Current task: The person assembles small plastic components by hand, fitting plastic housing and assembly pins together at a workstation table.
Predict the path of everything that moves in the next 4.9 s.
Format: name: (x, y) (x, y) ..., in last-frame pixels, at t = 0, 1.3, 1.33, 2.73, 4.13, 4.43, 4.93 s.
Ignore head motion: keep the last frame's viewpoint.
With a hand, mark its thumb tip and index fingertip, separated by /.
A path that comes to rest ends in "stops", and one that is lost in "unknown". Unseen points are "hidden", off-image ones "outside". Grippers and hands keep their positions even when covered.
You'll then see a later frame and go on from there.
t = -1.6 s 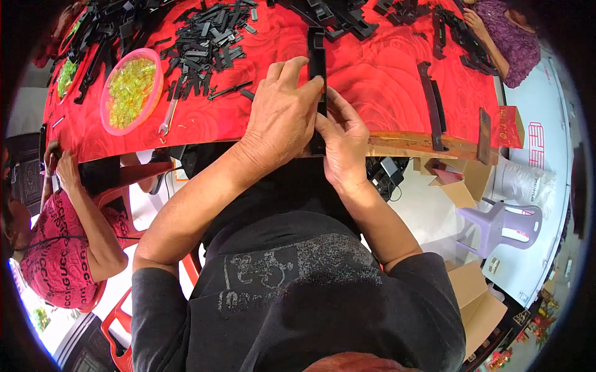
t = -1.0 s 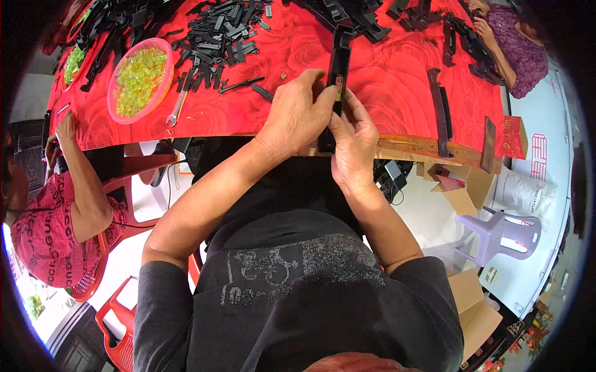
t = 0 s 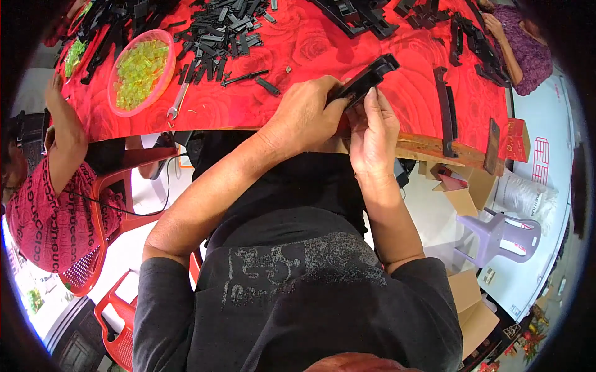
long black plastic housing: (350, 92) (345, 102) (344, 102) (344, 107) (341, 112) (333, 110) (331, 108)
left hand: (343, 101)/(338, 90) (344, 108)/(334, 104) (342, 110)/(332, 107) (334, 124)/(324, 122) (327, 121)/(325, 111) (243, 75)/(240, 67) (262, 87)/(266, 73)
right hand: (374, 92)/(360, 80) (367, 90)/(354, 88) (367, 90)/(353, 88) (369, 88)/(359, 89) (370, 95)/(355, 92) (362, 93)/(355, 90) (360, 94)/(355, 92)

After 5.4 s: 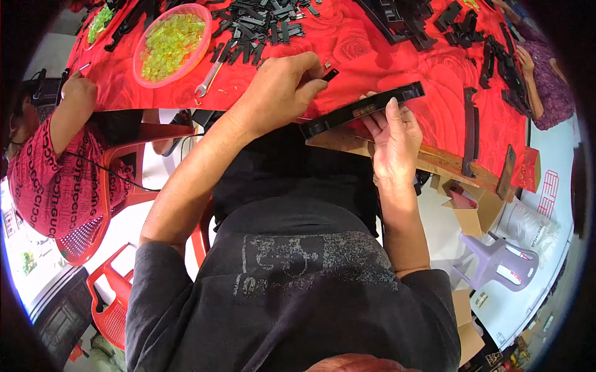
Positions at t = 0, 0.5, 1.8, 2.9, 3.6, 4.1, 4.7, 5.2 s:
long black plastic housing: (363, 109) (366, 104) (361, 137) (371, 139) (374, 135) (372, 133) (371, 134) (369, 128)
left hand: (319, 82)/(315, 77) (337, 107)/(333, 103) (327, 122)/(328, 115) (359, 136)/(356, 132) (362, 132)/(359, 127) (359, 131)/(355, 126) (358, 131)/(354, 128) (359, 126)/(352, 122)
right hand: (394, 100)/(385, 99) (398, 102)/(397, 95) (396, 151)/(379, 128) (394, 158)/(382, 131) (397, 153)/(384, 126) (392, 150)/(378, 127) (391, 147)/(379, 128) (390, 142)/(379, 123)

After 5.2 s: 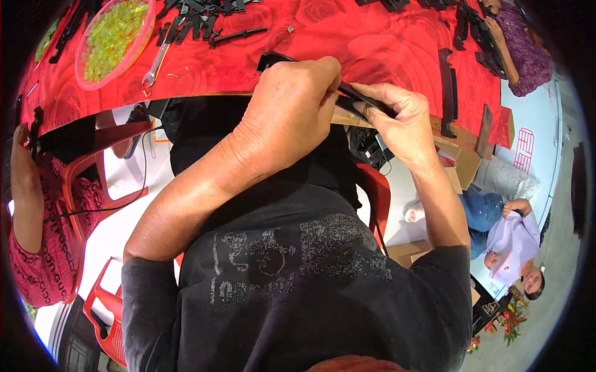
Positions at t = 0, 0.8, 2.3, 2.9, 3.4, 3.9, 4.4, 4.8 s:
long black plastic housing: (343, 93) (349, 84) (350, 82) (347, 81) (350, 83) (348, 85) (348, 86) (359, 92)
left hand: (332, 92)/(324, 88) (334, 76)/(331, 72) (340, 74)/(337, 70) (335, 74)/(332, 71) (338, 78)/(336, 71) (339, 81)/(334, 74) (339, 82)/(334, 76) (341, 83)/(338, 78)
right hand: (365, 106)/(352, 87) (367, 95)/(351, 72) (354, 89)/(349, 77) (358, 94)/(348, 76) (357, 95)/(346, 78) (356, 98)/(345, 80) stops

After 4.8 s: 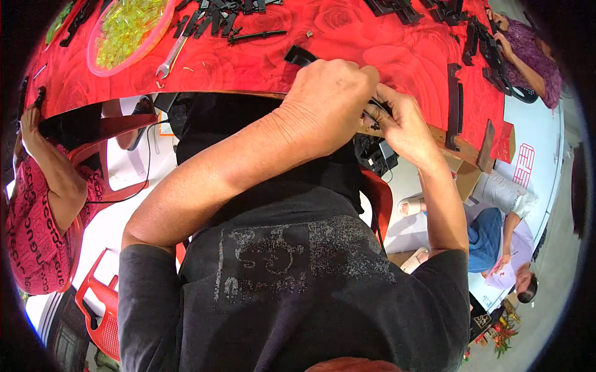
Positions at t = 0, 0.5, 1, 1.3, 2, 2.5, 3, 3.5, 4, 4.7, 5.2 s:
long black plastic housing: (371, 101) (358, 95) (359, 99) (356, 99) (360, 95) (359, 76) (365, 84) (361, 90) (357, 93) (348, 97) (342, 100)
left hand: (355, 92)/(353, 86) (346, 92)/(343, 86) (346, 90)/(341, 84) (344, 91)/(341, 86) (347, 92)/(345, 86) (334, 101)/(332, 92) (348, 73)/(358, 55) (345, 85)/(348, 77) (340, 91)/(346, 81) (335, 94)/(339, 85) (329, 94)/(334, 87)
right hand: (366, 108)/(358, 91) (369, 111)/(359, 93) (368, 112)/(356, 93) (366, 113)/(356, 95) (357, 104)/(357, 98) (371, 97)/(369, 94) (381, 100)/(382, 94) (376, 106)/(378, 98) (372, 108)/(373, 99) (360, 111)/(367, 103) (356, 114)/(362, 109)

